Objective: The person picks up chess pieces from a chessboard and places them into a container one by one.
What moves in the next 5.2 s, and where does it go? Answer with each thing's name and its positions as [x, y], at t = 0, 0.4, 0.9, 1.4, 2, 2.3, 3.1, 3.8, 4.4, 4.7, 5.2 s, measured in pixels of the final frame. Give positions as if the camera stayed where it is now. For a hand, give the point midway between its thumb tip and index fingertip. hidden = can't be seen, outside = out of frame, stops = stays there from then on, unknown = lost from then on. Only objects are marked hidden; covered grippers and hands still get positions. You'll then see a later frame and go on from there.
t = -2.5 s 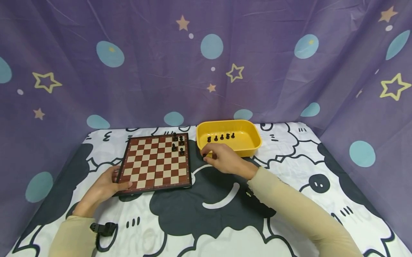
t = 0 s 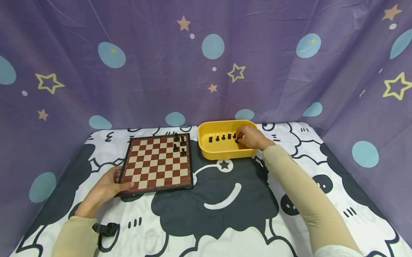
right hand: [233, 139] [233, 138] [233, 137] [232, 135] [226, 136] [219, 140] [195, 145] [180, 148] stops

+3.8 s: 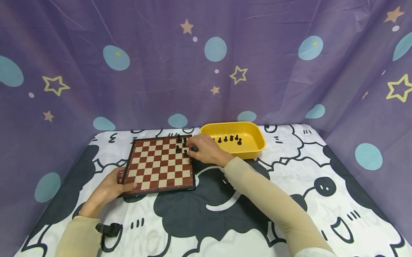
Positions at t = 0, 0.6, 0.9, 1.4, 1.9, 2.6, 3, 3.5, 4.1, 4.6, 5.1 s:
small black chess piece: [185, 153] [185, 153] [185, 153] [185, 153] [185, 152] [187, 152] [194, 149] [208, 145] [228, 139] [233, 140] [234, 142]
right hand: [182, 149] [178, 150] [178, 151] [179, 151] [180, 151] [181, 149] [187, 146] [203, 143] [223, 138] [229, 138] [229, 140]

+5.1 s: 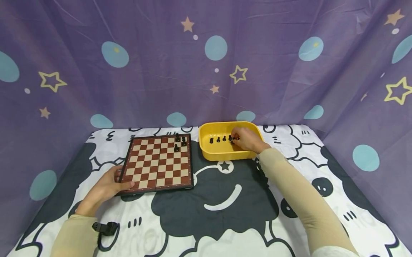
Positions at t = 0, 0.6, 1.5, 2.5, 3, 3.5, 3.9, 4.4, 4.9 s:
right hand: [228, 139] [228, 140] [227, 141] [219, 142] [207, 146] [193, 146] [185, 142] [181, 139] [178, 139]

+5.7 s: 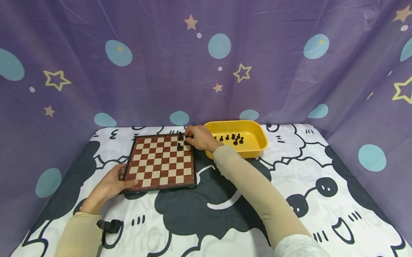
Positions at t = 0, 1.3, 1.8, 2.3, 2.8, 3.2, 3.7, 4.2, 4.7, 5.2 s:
tall black chess piece: [187, 141] [196, 143] [210, 143] [225, 141] [229, 140] stops
right hand: [181, 137] [190, 142] [205, 140] [220, 139] [224, 137] stops

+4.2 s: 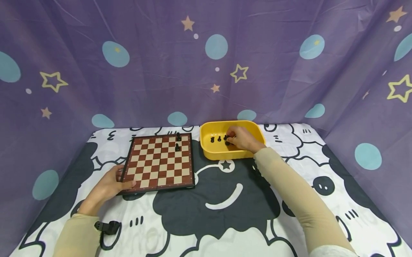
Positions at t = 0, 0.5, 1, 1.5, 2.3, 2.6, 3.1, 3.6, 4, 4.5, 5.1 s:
right hand: [222, 138] [222, 138] [222, 138] [220, 138] [203, 146] [194, 148] [181, 149] [174, 146] stops

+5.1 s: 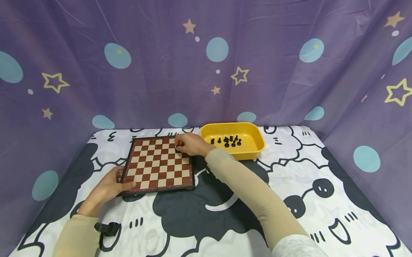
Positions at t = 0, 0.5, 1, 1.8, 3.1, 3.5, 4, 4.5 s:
black chess piece: [177, 148] [177, 150] [185, 151] [206, 144] [220, 144] stops
right hand: [172, 147] [172, 148] [179, 150] [200, 142] [215, 141] stops

